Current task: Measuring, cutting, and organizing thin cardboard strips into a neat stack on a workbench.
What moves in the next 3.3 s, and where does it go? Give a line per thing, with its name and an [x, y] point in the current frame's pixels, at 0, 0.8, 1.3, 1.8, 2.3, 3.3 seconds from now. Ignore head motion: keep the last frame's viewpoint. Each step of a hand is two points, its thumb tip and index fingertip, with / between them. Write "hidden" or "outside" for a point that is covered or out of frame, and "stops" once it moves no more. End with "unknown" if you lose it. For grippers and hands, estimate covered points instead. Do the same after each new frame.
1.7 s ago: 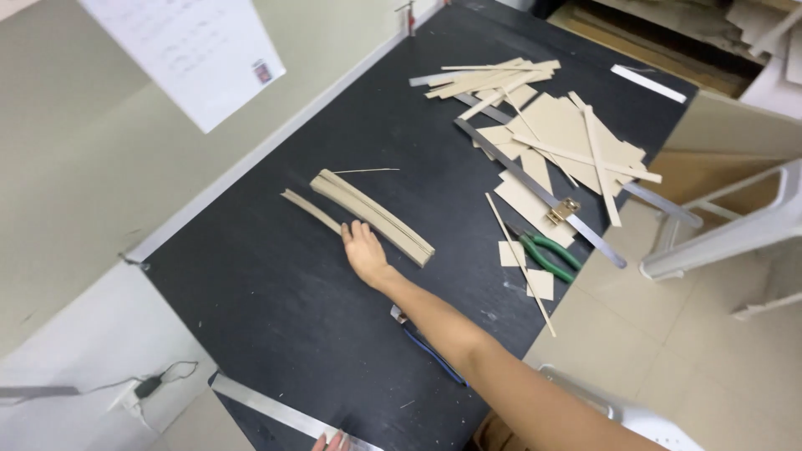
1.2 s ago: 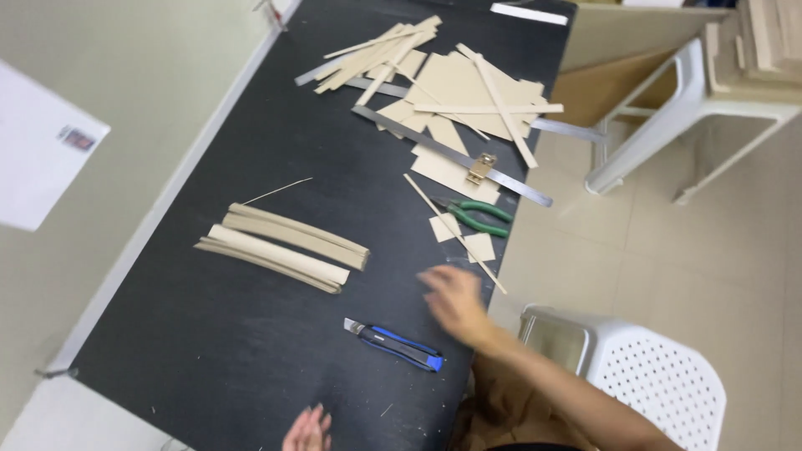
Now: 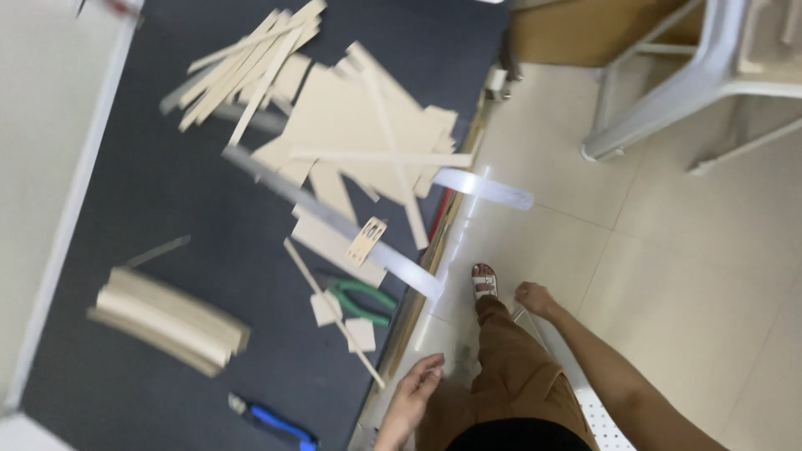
left hand: [437, 370]/[443, 358] outside outside outside [398, 393]/[398, 389] [418, 415]/[425, 414]
right hand: [512, 294]/[514, 291] [446, 359]/[443, 351] [477, 402]/[481, 397] [487, 428]/[480, 411] [401, 400]/[398, 384] [402, 321]/[401, 321]

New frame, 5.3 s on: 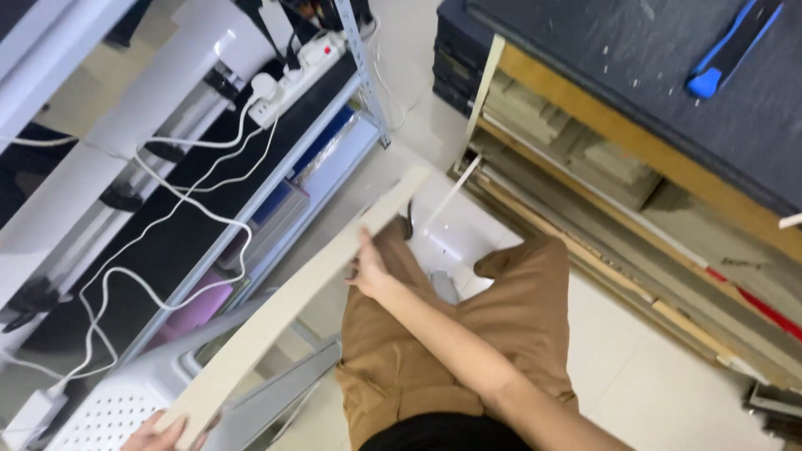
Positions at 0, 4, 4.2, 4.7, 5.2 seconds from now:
long pale cardboard strips: [294, 294] [636, 123] [649, 139] [655, 163] [650, 135]
bundle of long tan cardboard strips: [297, 297] [643, 126] [654, 141] [652, 162] [657, 138]
left hand: [176, 419]/[194, 404] [480, 289]/[472, 309] [521, 322]/[510, 333] [551, 330]/[544, 283] [552, 332]/[548, 273]
right hand: [363, 227]/[349, 239] [546, 171]/[549, 166] [575, 218]/[593, 167] [608, 244]/[579, 222] [591, 229]/[569, 226]

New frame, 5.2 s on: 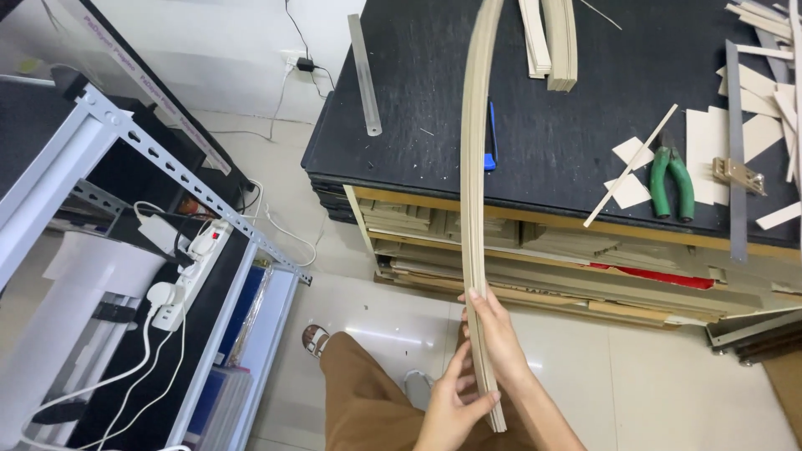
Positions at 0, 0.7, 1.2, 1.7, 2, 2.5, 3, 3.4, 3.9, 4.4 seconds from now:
long pale cardboard strips: [471, 207] [453, 218] [448, 221] [455, 224] [451, 223] [448, 221] [285, 337] [293, 438] [318, 450] [345, 417]
bundle of long tan cardboard strips: [476, 207] [455, 220] [466, 223] [480, 224] [487, 231] [492, 227] [495, 206] [493, 213] stops
left hand: [497, 394]/[469, 341] [461, 364]/[467, 344] [464, 362]/[473, 343] [472, 369]/[470, 349] [462, 367]/[464, 349] [447, 367]/[455, 355] outside outside outside outside
right hand: [472, 292]/[458, 297] [438, 311]/[476, 263] [468, 304]/[480, 263] [496, 302]/[489, 278] [509, 300]/[493, 280] [506, 300]/[499, 269] [527, 300]/[515, 270] [519, 293]/[506, 266] [513, 295]/[501, 280] [511, 297]/[498, 290]

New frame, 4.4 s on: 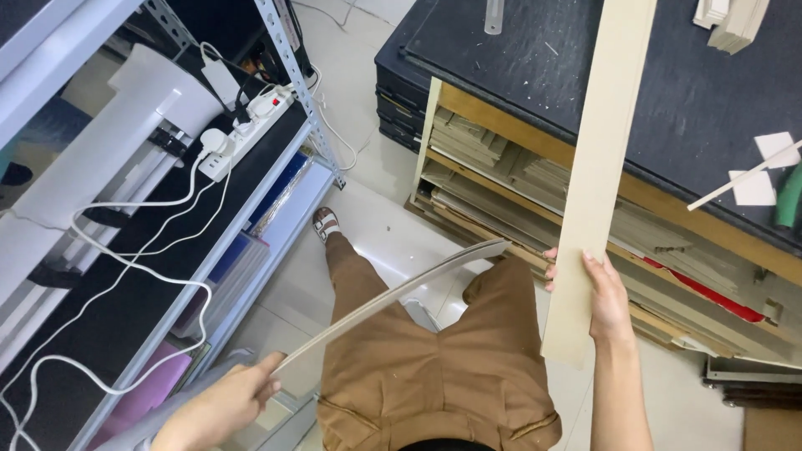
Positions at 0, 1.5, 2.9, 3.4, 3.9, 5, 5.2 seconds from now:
long pale cardboard strips: [370, 308] [323, 260] [436, 204] [421, 211] [418, 224] [420, 226] [413, 225]
bundle of long tan cardboard strips: [598, 163] [603, 147] [637, 97] [565, 207] [503, 300] [525, 294] [515, 299]
left hand: [277, 383]/[283, 380] [276, 352]/[273, 325] [437, 237]/[422, 217] [410, 245]/[410, 240] [407, 252]/[408, 256] [407, 250]/[413, 255] [402, 249]/[412, 256]
right hand: [583, 250]/[567, 241] [579, 250]/[556, 245] [605, 268]/[571, 287] unknown

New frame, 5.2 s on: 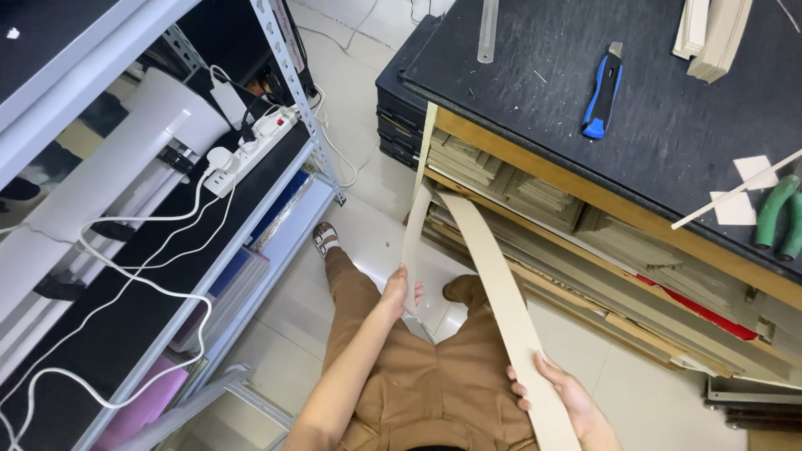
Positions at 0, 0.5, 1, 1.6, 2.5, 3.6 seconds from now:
long pale cardboard strips: [411, 241] [412, 241] [421, 232] [419, 228] [429, 211] [429, 216]
bundle of long tan cardboard strips: [510, 313] [476, 287] [462, 278] [444, 256] [434, 210] [438, 225]
left hand: [400, 264]/[410, 271] [399, 264]/[403, 269] [410, 270]/[417, 272] [407, 266]/[420, 273] [428, 235]/[420, 225] [425, 233]/[424, 223]
right hand: [533, 358]/[518, 349] [479, 291]/[472, 290] [459, 286]/[453, 284] [440, 263]/[436, 263] [427, 211]/[438, 211] [437, 215]/[441, 210]

